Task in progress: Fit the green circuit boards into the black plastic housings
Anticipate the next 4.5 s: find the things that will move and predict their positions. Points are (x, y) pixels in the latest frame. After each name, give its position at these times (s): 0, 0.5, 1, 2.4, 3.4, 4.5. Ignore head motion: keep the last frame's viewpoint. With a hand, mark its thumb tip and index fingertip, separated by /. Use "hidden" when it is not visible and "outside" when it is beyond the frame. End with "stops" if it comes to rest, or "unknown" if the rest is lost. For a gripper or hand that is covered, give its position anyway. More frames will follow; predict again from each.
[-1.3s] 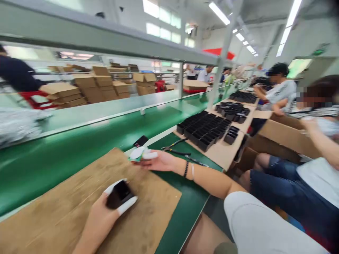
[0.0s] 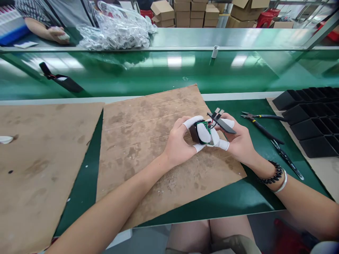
black plastic housing: (195, 132) (195, 132) (197, 133) (195, 139) (208, 126) (199, 135)
green circuit board with black cap: (205, 132) (204, 132) (204, 134) (206, 134) (214, 121) hidden
left hand: (204, 140)/(203, 119) (202, 139)/(203, 119) (204, 139)/(204, 120) (193, 136)/(198, 125) (202, 138)/(197, 118) (200, 131)/(200, 123)
right hand: (207, 144)/(208, 130) (203, 142)/(208, 133) (204, 145)/(203, 130) (209, 134)/(205, 128) (210, 135)/(212, 121) (203, 143)/(192, 133)

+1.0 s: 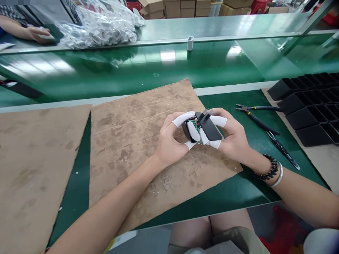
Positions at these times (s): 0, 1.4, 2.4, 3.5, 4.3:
black plastic housing: (189, 131) (188, 136) (201, 122) (191, 132) (192, 135)
green circuit board with black cap: (195, 131) (198, 131) (207, 116) hidden hidden
left hand: (197, 136)/(195, 116) (187, 133)/(191, 121) (197, 135)/(190, 114) (192, 128)/(192, 119) (194, 127)/(197, 123)
right hand: (195, 143)/(195, 127) (200, 131)/(197, 125) (203, 132)/(204, 116) (196, 140)/(184, 130) (197, 140)/(181, 123)

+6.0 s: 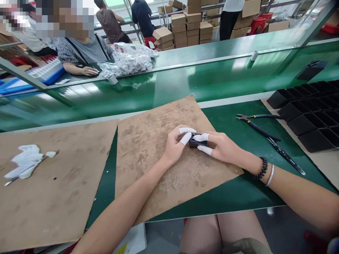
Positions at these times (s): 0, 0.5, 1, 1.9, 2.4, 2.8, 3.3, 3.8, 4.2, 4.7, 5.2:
black plastic housing: (197, 141) (197, 143) (201, 144) (202, 137) (202, 134) (195, 135) (203, 146) (208, 152) (207, 151) (193, 135) (194, 122)
green circuit board with black cap: hidden hidden hidden hidden hidden hidden hidden (209, 152) (208, 150) (193, 134) (194, 122)
left hand: (189, 132)/(195, 133) (191, 136)/(199, 135) (199, 148)/(203, 136) (181, 128)/(187, 123) (206, 147)/(195, 124) (200, 141)/(188, 125) (211, 160)/(204, 130) (215, 167)/(207, 132) (214, 166)/(202, 127) (201, 145)/(186, 120) (204, 130)/(200, 120)
right hand: (199, 147)/(192, 142) (198, 146)/(192, 140) (199, 147)/(193, 143) (199, 142)/(194, 136) (203, 127)/(196, 133) (203, 128)/(194, 129) (201, 140)/(197, 135) (204, 135)/(203, 142) (201, 134)/(214, 138) (203, 135)/(202, 135) (199, 141)/(194, 141)

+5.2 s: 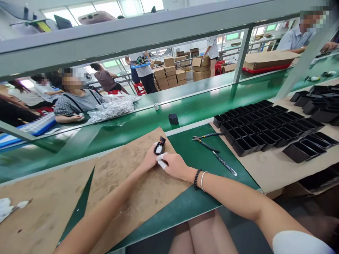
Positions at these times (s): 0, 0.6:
black plastic housing: (159, 148) (189, 118)
green circuit board with black cap: (159, 148) (188, 116)
left hand: (167, 153)/(166, 145) (189, 121)/(185, 113)
right hand: (161, 163)/(157, 164) (165, 156)/(160, 153)

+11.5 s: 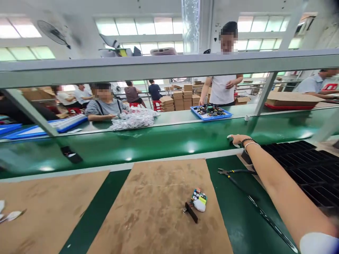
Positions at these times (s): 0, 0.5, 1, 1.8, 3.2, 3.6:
green circuit board with black cap: (234, 140) (230, 140) (211, 146) (209, 164) hidden hidden
right hand: (230, 143)/(231, 140) (226, 138)/(227, 137) (211, 151)/(209, 144) (210, 165)/(209, 164) unknown

